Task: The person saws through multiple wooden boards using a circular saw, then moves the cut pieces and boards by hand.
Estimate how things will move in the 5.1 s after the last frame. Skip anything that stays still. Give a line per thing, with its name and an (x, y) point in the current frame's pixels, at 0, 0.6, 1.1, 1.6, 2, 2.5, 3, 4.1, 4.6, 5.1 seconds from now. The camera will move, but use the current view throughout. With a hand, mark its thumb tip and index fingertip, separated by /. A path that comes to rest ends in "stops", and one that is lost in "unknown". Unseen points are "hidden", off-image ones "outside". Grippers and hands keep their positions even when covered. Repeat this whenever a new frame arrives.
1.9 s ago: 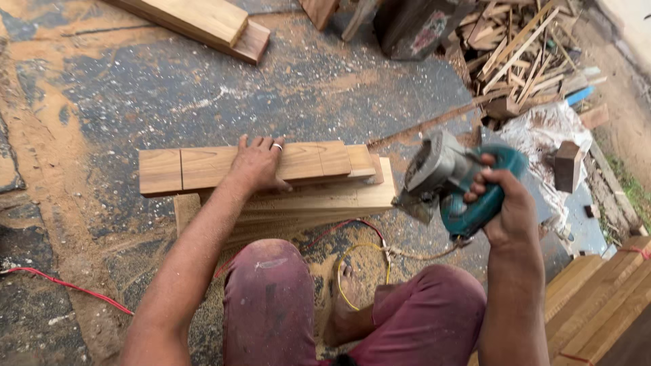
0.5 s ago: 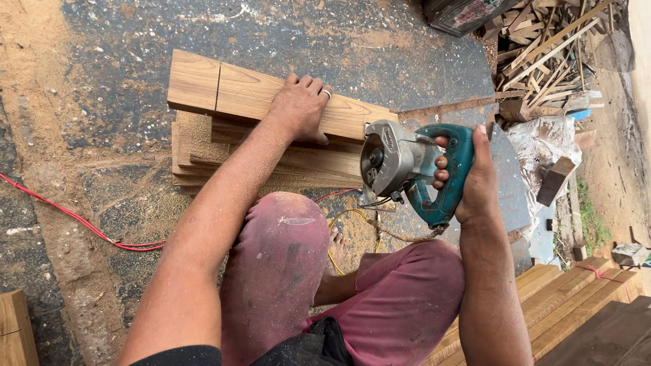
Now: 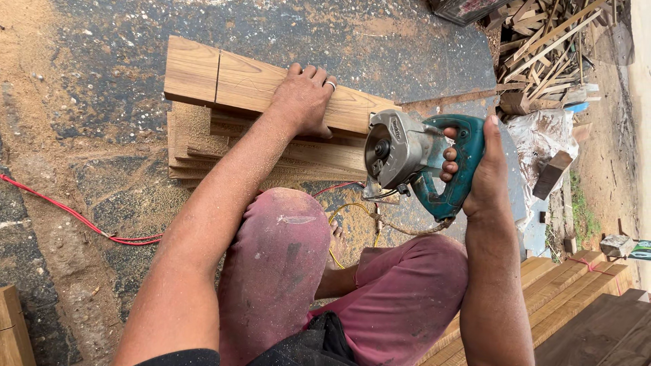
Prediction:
teal circular saw: (420, 161) (421, 156) (422, 154) (422, 153) (422, 147) (425, 138) (426, 127) (426, 102) (452, 80) (501, 171)
wooden board with saw grooves: (282, 93) (282, 91) (282, 91) (283, 91) (283, 91) (285, 91) (286, 91) (281, 91) (275, 94) (268, 104)
left hand: (326, 139)/(328, 82) (327, 139)/(330, 80) (330, 140)/(330, 80) (330, 141)/(330, 79) (331, 141)/(330, 82) (330, 140)/(331, 80) (331, 140)/(332, 80) (327, 141)/(329, 82) (325, 142)/(327, 78) (326, 117)/(323, 81)
right hand: (498, 119)/(449, 133) (499, 114)/(451, 129) (499, 111)/(451, 126) (498, 109)/(453, 123) (499, 101)/(452, 118) (503, 91)/(458, 113) (504, 78)/(455, 99) (503, 46)/(456, 74) (549, 26)/(489, 50) (574, 145)/(540, 148)

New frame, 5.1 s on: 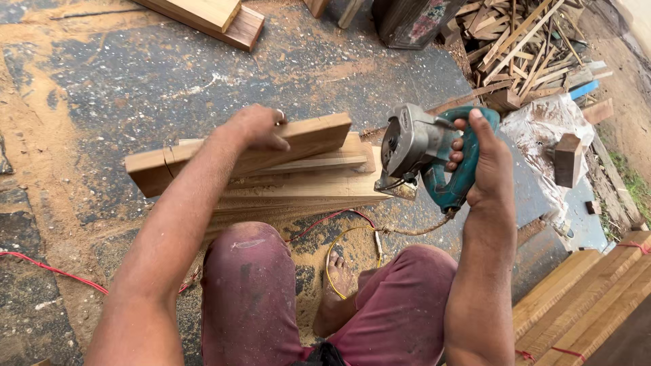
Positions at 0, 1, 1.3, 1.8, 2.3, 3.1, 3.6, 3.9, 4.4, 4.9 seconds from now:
teal circular saw: (432, 155) (367, 163) (364, 160) (364, 156) (363, 154) (364, 150) (364, 145) (363, 139) (362, 132) (361, 123)
wooden board with saw grooves: (240, 153) (237, 136) (238, 136) (240, 135) stops
left hand: (289, 151)/(283, 125) (295, 161)/(280, 116) stops
right hand: (475, 116)/(460, 127) (412, 115)/(383, 133) (409, 110)/(381, 131) (408, 105)/(382, 128) (407, 104)/(382, 127) (405, 97)/(383, 123) (405, 90)/(381, 115) (403, 83)/(380, 109) (403, 76)/(382, 106) (399, 65)/(378, 96)

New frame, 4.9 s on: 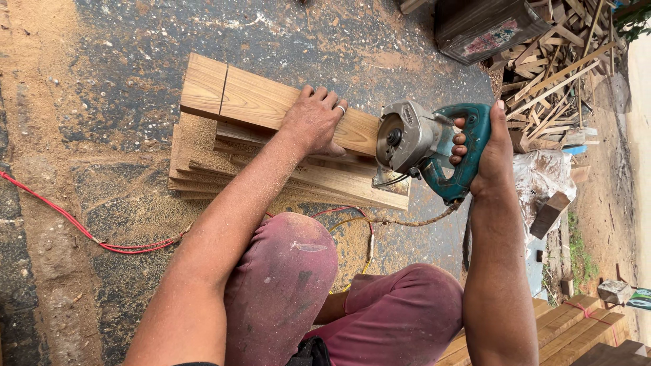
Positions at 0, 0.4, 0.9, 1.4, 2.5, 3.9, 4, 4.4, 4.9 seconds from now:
teal circular saw: (431, 146) (431, 140) (431, 125) (446, 108) (481, 207) (444, 207) (442, 207) (437, 202) (435, 193)
wooden board with saw grooves: (291, 110) (290, 112) (288, 111) (286, 114) (242, 111) (248, 129) (247, 128) (244, 122) (244, 120)
left hand: (342, 158)/(341, 102) (342, 160)/(339, 103) (341, 160)/(337, 105) (339, 160)/(338, 103) (287, 135)/(293, 103) (289, 164)/(308, 106) (291, 170)/(309, 103) (301, 167)/(309, 98) (294, 164)/(310, 104)
right hand: (506, 103)/(460, 124) (502, 95)/(459, 115) (502, 79)/(460, 103) (532, 71)/(479, 87) (560, 194)/(517, 196) (506, 181)/(466, 184) (504, 183)/(465, 185) (499, 177)/(460, 180) (495, 163)/(459, 171)

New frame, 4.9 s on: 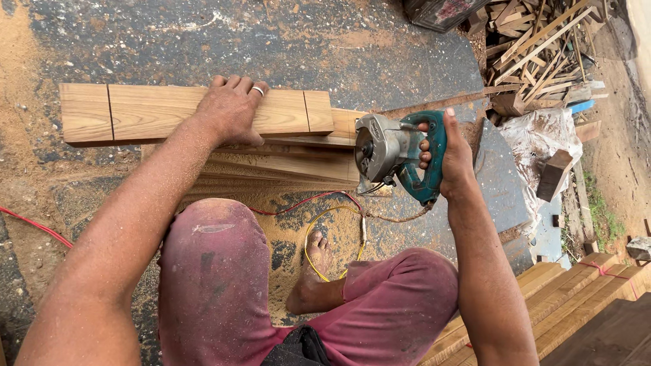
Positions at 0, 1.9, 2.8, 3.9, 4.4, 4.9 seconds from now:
teal circular saw: (400, 155) (410, 164) (390, 122) (422, 154) (413, 158) (414, 154)
wooden board with saw grooves: (197, 113) hidden outside hidden hidden hidden
pale-edged wooden board: (331, 130) (331, 130) (331, 130) (293, 110) (287, 105) (285, 105)
right hand: (453, 111)/(422, 127) (447, 120)/(419, 139) (359, 70)/(339, 94) (477, 111)/(445, 129) (475, 119)/(438, 136) (473, 111)/(437, 128)

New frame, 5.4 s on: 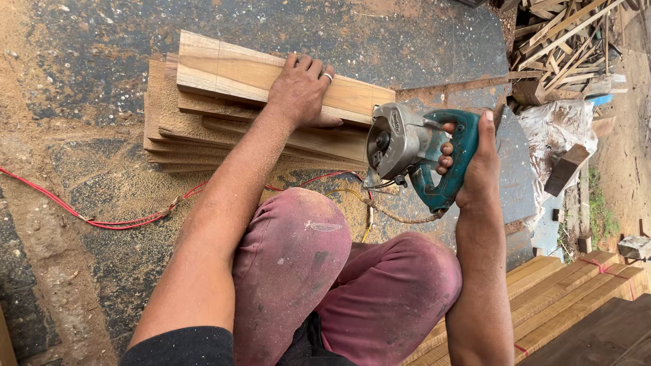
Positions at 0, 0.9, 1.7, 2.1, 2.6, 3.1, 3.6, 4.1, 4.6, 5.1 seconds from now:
teal circular saw: (420, 153) (421, 144) (421, 140) (422, 139) (422, 132) (422, 125) (424, 117) (422, 109) (421, 101) (421, 73)
right hand: (492, 115)/(449, 129) (494, 105)/(449, 120) (495, 100)/(449, 117) (495, 98)/(450, 115) (497, 89)/(454, 110) (496, 81)/(452, 102) (498, 69)/(456, 95) (497, 60)/(455, 86) (496, 48)/(454, 77) (496, 17)/(451, 44)

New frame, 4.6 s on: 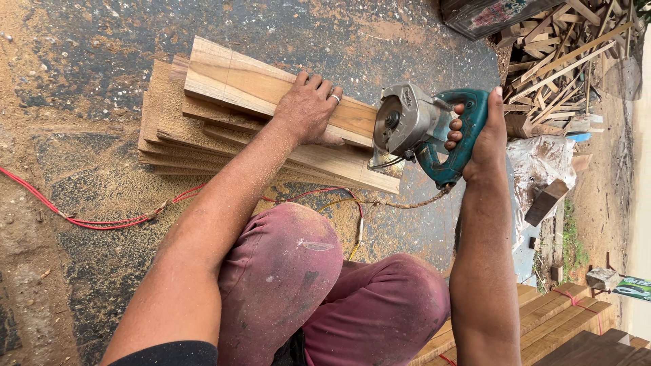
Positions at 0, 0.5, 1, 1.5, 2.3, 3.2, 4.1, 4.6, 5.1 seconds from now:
teal circular saw: (427, 130) (429, 102) (472, 169) (453, 203) (415, 175) (416, 167) (417, 157) (417, 151) (418, 143)
left hand: (341, 147)/(332, 91) (339, 148)/(333, 89) (320, 158)/(340, 98) (326, 137)/(320, 77) (338, 137)/(334, 82) stops
right hand: (504, 89)/(461, 110) (506, 59)/(460, 78) (577, 151)/(509, 150) (546, 187)/(490, 183) (489, 149)/(444, 154) (488, 138)/(446, 145) (491, 127)/(446, 137) (493, 116)/(451, 132) (492, 105)/(448, 122)

